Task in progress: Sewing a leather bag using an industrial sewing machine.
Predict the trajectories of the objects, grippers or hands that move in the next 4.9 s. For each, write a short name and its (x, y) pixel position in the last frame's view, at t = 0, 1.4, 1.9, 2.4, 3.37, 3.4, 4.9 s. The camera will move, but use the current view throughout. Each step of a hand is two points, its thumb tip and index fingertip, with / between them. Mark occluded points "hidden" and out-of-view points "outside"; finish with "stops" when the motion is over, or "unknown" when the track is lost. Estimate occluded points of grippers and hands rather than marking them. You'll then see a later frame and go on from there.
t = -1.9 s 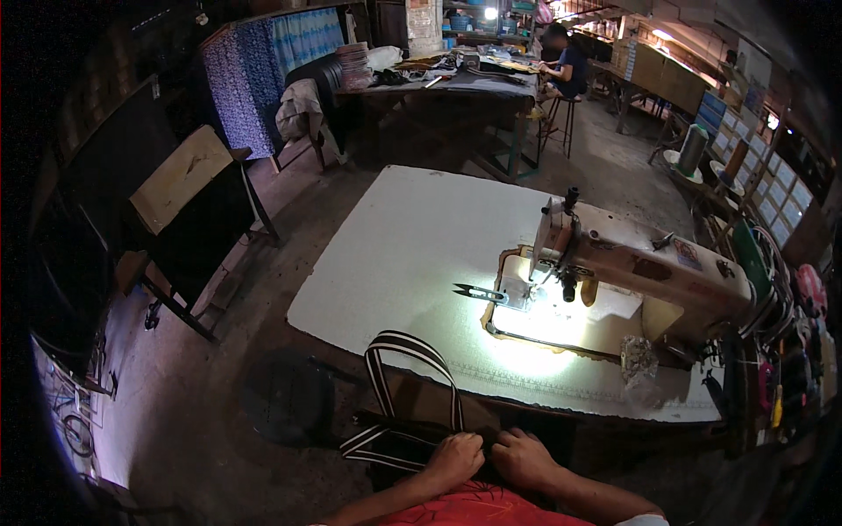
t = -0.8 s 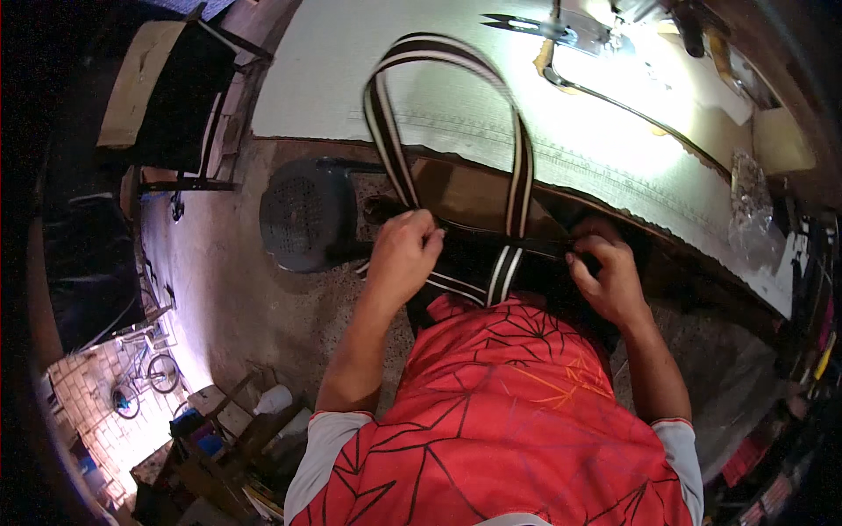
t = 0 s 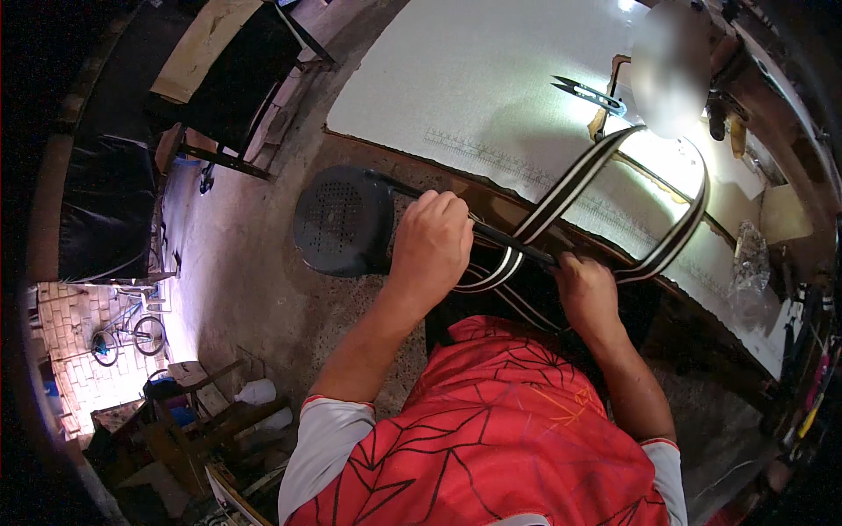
brown bag with striped handles: (497, 234) (417, 169) (436, 146) (468, 153) (569, 165) (575, 168) (505, 138)
left hand: (469, 222)/(459, 222) (310, 141)/(285, 120) (266, 94)/(252, 76) (309, 99)/(306, 91) outside outside unknown
right hand: (559, 271)/(568, 270) (563, 241)/(582, 178) (624, 174)/(636, 109) (650, 90)/(676, 57) unknown

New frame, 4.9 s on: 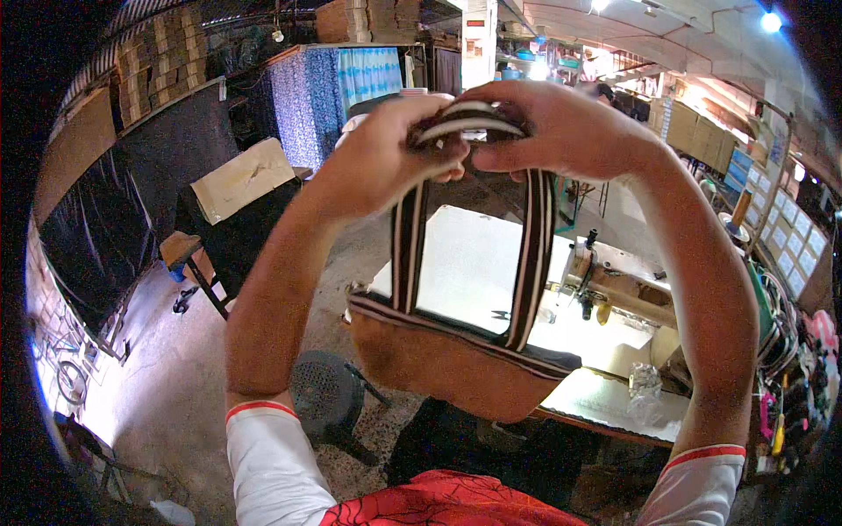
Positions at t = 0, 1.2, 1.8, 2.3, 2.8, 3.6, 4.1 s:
brown bag with striped handles: (458, 352) (355, 355) (322, 494) (435, 71) (529, 119) stops
left hand: (462, 153)/(466, 127) (440, 332)/(446, 287) (220, 424)/(213, 415) (272, 414)/(274, 407) (338, 440)/(343, 441) (428, 364)/(464, 337) (714, 449)/(791, 399)
right hand: (478, 161)/(458, 115) (392, 439)/(395, 395) (312, 485)/(313, 478) (480, 120)/(491, 135) (535, 178)/(529, 151) (711, 408)/(716, 402) (700, 409)/(703, 407)

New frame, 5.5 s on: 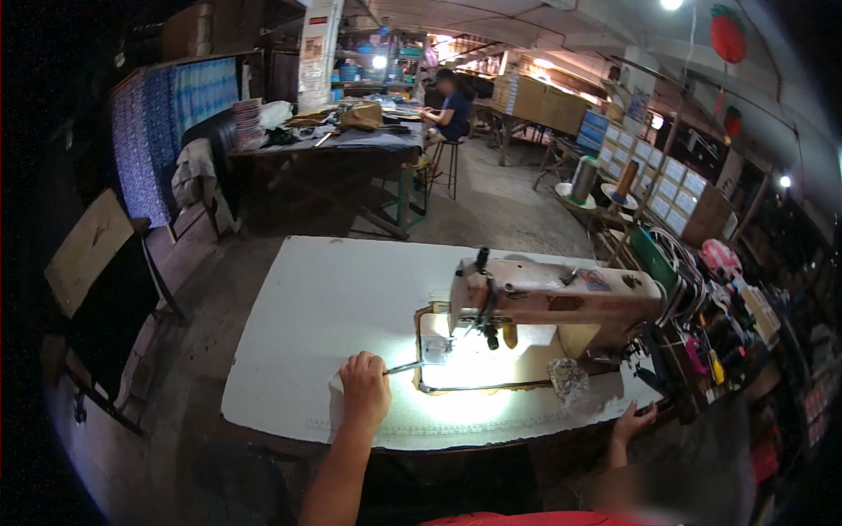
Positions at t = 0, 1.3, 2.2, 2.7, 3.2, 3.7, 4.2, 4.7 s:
black thread snips: (401, 368) (380, 354) (344, 340) stops
left hand: (386, 375)/(381, 371) (377, 366)/(367, 359) (315, 350)/(306, 341) (311, 304)/(307, 295) (320, 306)/(314, 292) (318, 308)/(308, 295) (314, 305)/(305, 292) (309, 307)/(301, 294)

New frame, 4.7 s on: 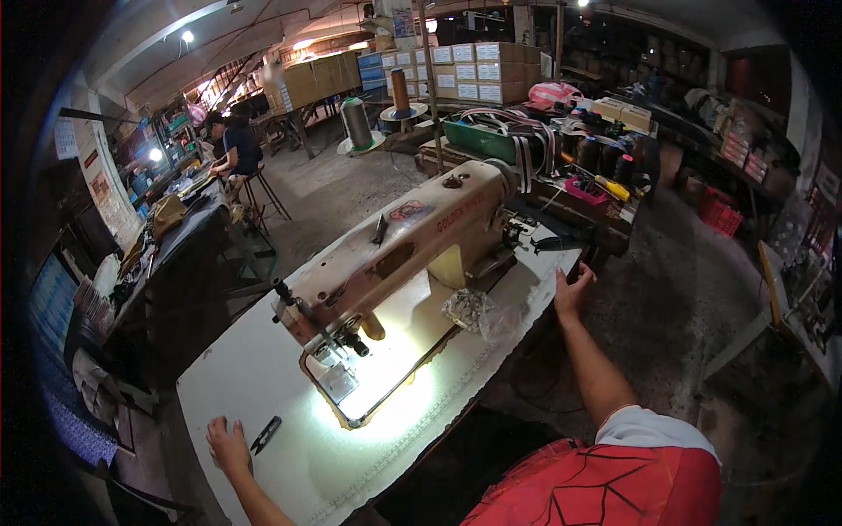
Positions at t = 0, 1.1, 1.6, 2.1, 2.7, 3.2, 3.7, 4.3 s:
right hand: (560, 269)/(580, 265) (521, 266)/(527, 256) (519, 266)/(526, 258) (528, 268)/(531, 262) (539, 248)/(541, 239) (545, 236)/(549, 231) (525, 274)/(530, 271) (543, 272)/(551, 271)

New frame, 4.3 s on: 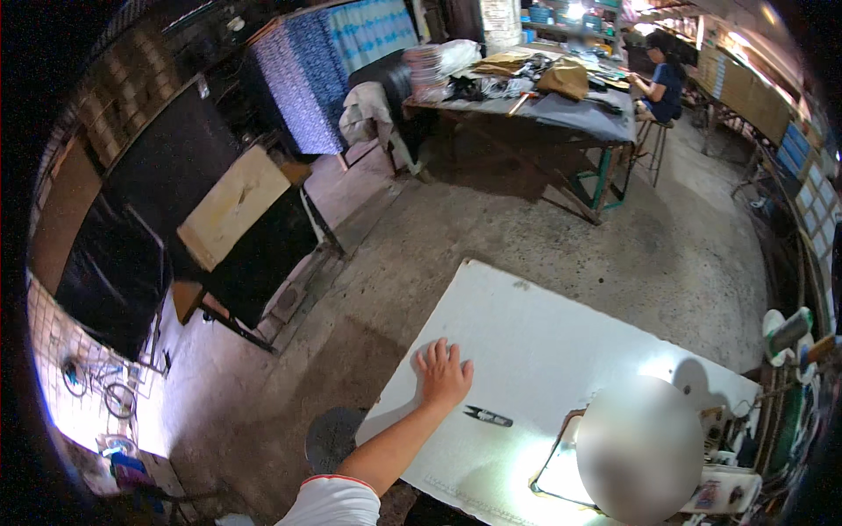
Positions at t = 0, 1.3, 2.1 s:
left hand: (467, 363)/(453, 347) (405, 418)/(387, 399) (353, 525)/(354, 524)
right hand: (681, 523)/(682, 525) outside (475, 462)/(476, 460)

